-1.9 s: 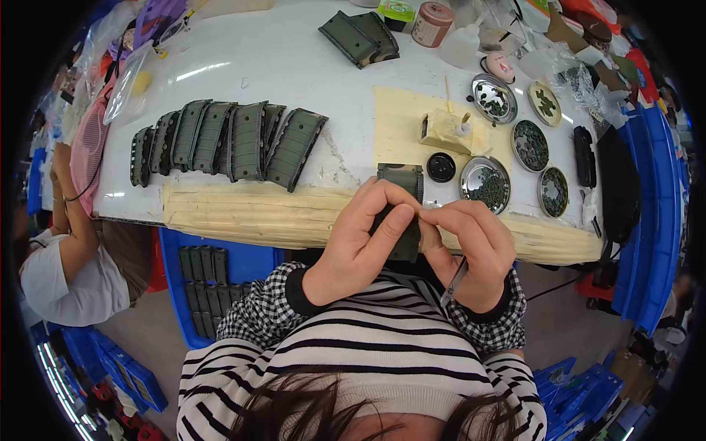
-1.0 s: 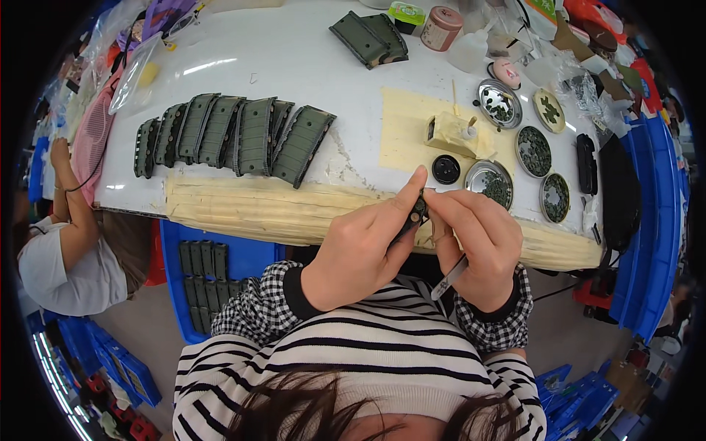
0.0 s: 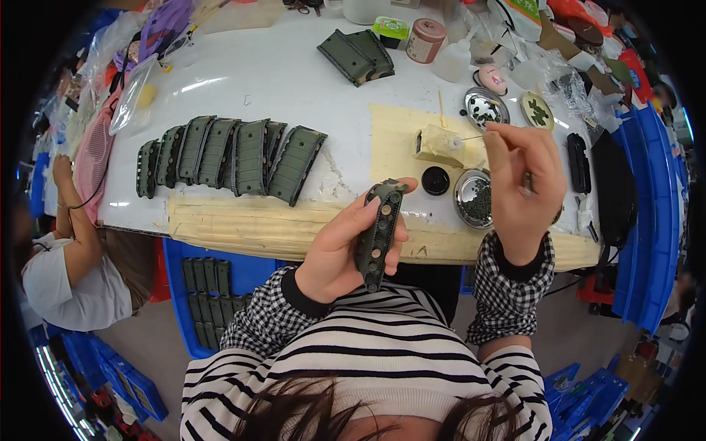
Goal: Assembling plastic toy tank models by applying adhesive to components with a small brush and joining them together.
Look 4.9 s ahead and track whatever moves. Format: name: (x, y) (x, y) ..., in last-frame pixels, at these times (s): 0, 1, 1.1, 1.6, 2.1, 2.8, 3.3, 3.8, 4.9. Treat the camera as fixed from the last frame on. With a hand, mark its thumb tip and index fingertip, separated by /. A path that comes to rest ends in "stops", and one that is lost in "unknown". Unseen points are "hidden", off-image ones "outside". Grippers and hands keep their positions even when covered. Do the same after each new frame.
green toy tank hull: (378, 234) (385, 241) (385, 233) (389, 226) (388, 227) (395, 221) (383, 222) (386, 233) (385, 231)
metal tweezers: (528, 183) (523, 210) (526, 198) (521, 232) (502, 227) (499, 167) (523, 253) (477, 275) (463, 296)
thin glue applicator stick: (474, 137) (464, 175) (475, 150) (462, 187) (442, 193) (462, 138) stops
left hand: (368, 196)/(407, 185) (371, 204)/(414, 190) (367, 195)/(403, 182) (403, 235)/(401, 176) (408, 238)/(399, 175) (370, 203)/(404, 188) (341, 198)/(398, 193) (334, 206)/(397, 212) (344, 202)/(400, 206)
right hand: (494, 139)/(496, 131) (484, 167)/(475, 158) (492, 149)/(493, 143) (477, 181)/(474, 171) (459, 184)/(450, 179) (481, 140)/(479, 126) (528, 237)/(475, 194) (418, 244)/(423, 205) (413, 242)/(422, 211)

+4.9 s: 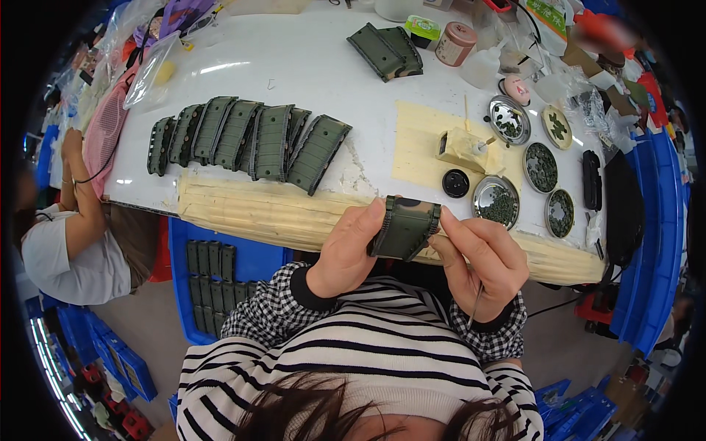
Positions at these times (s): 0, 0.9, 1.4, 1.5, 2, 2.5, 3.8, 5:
green toy tank hull: (405, 228) (221, 119) hidden hidden hidden (227, 131) stops
green toy tank hull: (376, 51) (376, 51) (376, 51) (385, 59) (342, 125) (410, 242) (421, 243) (418, 243)
metal tweezers: (478, 300) (518, 268) (537, 288) (541, 285) (552, 250) (542, 227) (472, 287) (501, 247)
left hand: (366, 195)/(421, 205) (234, 123)/(209, 103) (337, 51)/(380, 23) (359, 50)/(402, 37) (346, 181)/(339, 79) (404, 266)/(414, 206) (419, 203)/(430, 228) (413, 207)/(429, 228)
right hand: (431, 242)/(446, 212) (485, 218)/(494, 219) (547, 252)/(510, 220) (568, 291)/(515, 231) (538, 230)/(535, 212) (513, 207)/(512, 202) (426, 270)/(441, 240) (460, 240)/(450, 226)

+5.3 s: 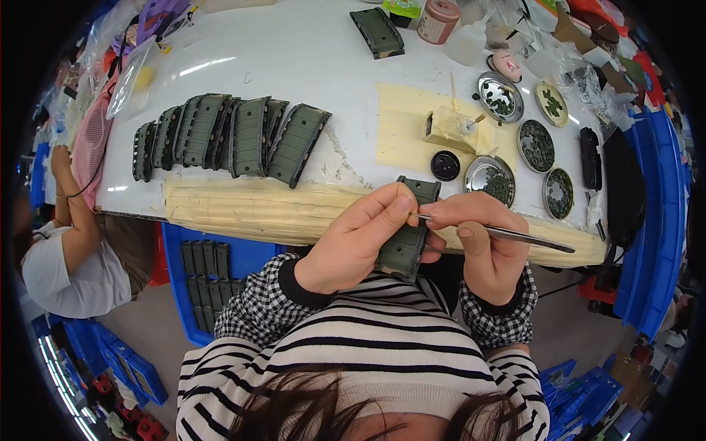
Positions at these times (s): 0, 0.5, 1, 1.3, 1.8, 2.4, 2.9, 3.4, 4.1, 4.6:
green toy tank hull: (406, 232) (379, 201) (372, 198) (361, 191) (366, 190) (367, 191) (365, 192) (370, 193) (376, 200) (376, 203)
metal tweezers: (496, 232) (505, 191) (497, 188) (509, 195) (495, 234) (492, 232) (483, 244) (484, 252) (484, 263) (485, 265)
left hand: (403, 194)/(414, 223) (388, 200)/(380, 149) (368, 187)/(376, 155) (358, 181)/(364, 154) (361, 178)/(367, 154) (364, 179)/(371, 158) (364, 180)/(370, 158) (365, 180)/(378, 158) (372, 187)/(388, 166) (371, 190)/(390, 167)
right hand: (450, 225)/(438, 209) (470, 174)/(463, 169) (461, 172)/(458, 166) (476, 176)/(465, 171) (460, 220)/(441, 205) (451, 217)/(436, 206) (435, 223)/(432, 212) (430, 242)/(435, 219) (432, 264)/(436, 232) (433, 267)/(435, 237)

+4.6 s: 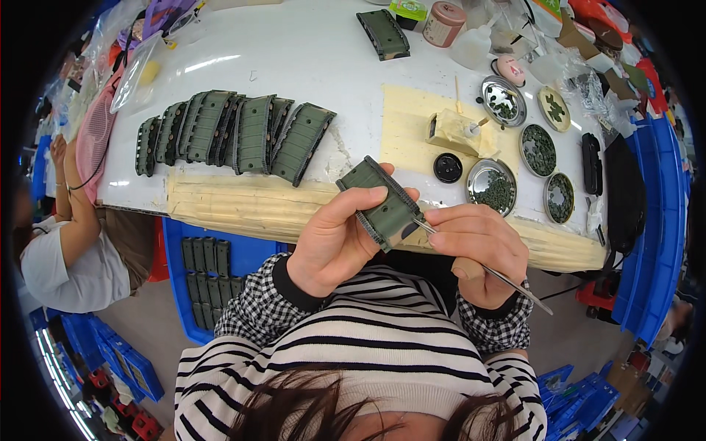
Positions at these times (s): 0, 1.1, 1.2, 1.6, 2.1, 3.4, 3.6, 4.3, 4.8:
green toy tank hull: (378, 203) (363, 172) (368, 161) (373, 141) (373, 176) (420, 213) (415, 215) (420, 222) (419, 221)
metal tweezers: (485, 267) (522, 253) (521, 259) (515, 268) (552, 206) (511, 213) (504, 240) (459, 292) (459, 291)
left hand: (374, 190)/(394, 168) (327, 148)/(368, 129) (307, 139)/(364, 129) (314, 121)/(394, 138) (364, 173)/(372, 128) (425, 200)/(429, 219) (418, 194)/(425, 214) stops
right hand: (434, 267)/(437, 238) (511, 266)/(482, 224) (507, 270)/(480, 230) (476, 264)/(467, 236) (534, 187)/(526, 180) (482, 207)/(457, 209) (463, 227)/(453, 215) (440, 249)/(431, 237) (439, 251)/(430, 236)

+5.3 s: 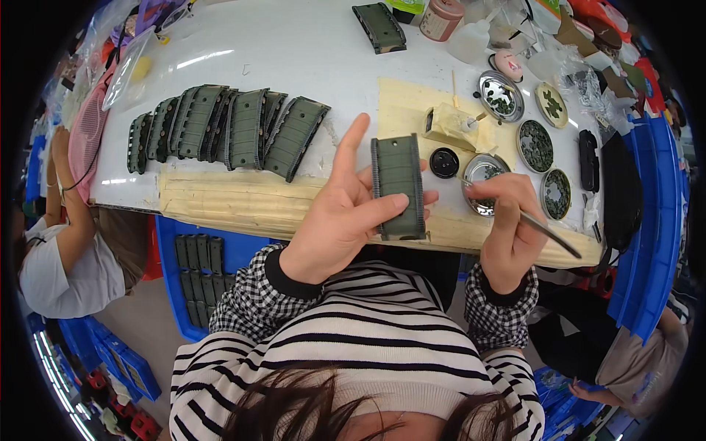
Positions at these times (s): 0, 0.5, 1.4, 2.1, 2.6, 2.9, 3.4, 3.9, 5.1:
green toy tank hull: (397, 186) (365, 176) (371, 175) (376, 178) (379, 179) (378, 180) (381, 180) (385, 140) (422, 264)
metal tweezers: (526, 219) (500, 189) (483, 243) (477, 260) (477, 266) (478, 266) (497, 260) (521, 255) (486, 256)
left hand: (401, 193)/(381, 129) (373, 175)/(378, 147) (369, 165)/(385, 152) (372, 168)/(386, 150) (375, 169)/(389, 151) (374, 170)/(390, 149) (373, 165)/(393, 143) (327, 117)/(400, 138) (405, 267)/(436, 231)
right hand: (490, 194)/(479, 185) (467, 171)/(459, 167) (448, 231)/(428, 217) (426, 247)/(423, 226) (426, 256)/(425, 232) (424, 258)/(425, 231) (477, 273)/(450, 227) (525, 266)/(484, 217) (425, 299)/(471, 249)

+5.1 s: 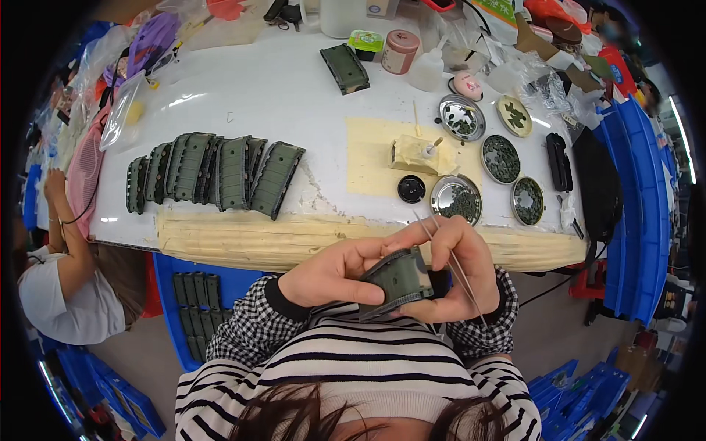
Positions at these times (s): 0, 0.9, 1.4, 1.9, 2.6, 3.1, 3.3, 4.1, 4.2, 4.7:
green toy tank hull: (395, 282) (375, 240) (382, 239) (381, 241) (383, 243) (375, 243) (374, 244) (373, 230) (374, 230) (379, 243)
metal tweezers: (452, 268) (511, 165) (447, 272) (426, 283) (510, 241) (539, 202) (548, 204) (412, 292) (416, 287) (431, 279)
left hand: (379, 286)/(408, 251) (382, 251)/(383, 217) (383, 257)/(382, 225) (386, 256)/(384, 228) (388, 256)/(387, 223) (375, 251)/(373, 212) (379, 244)/(378, 203) (379, 233)/(384, 231) (379, 234)/(387, 229) (379, 255)/(385, 192)
right hand: (401, 313)/(437, 263) (511, 158)/(511, 152) (417, 223)/(418, 207) (427, 233)/(418, 210) (485, 213)/(492, 201) (523, 198)/(530, 197) (531, 197)/(538, 193) (405, 240)/(400, 222) (405, 235)/(402, 220) (402, 225)/(407, 213)

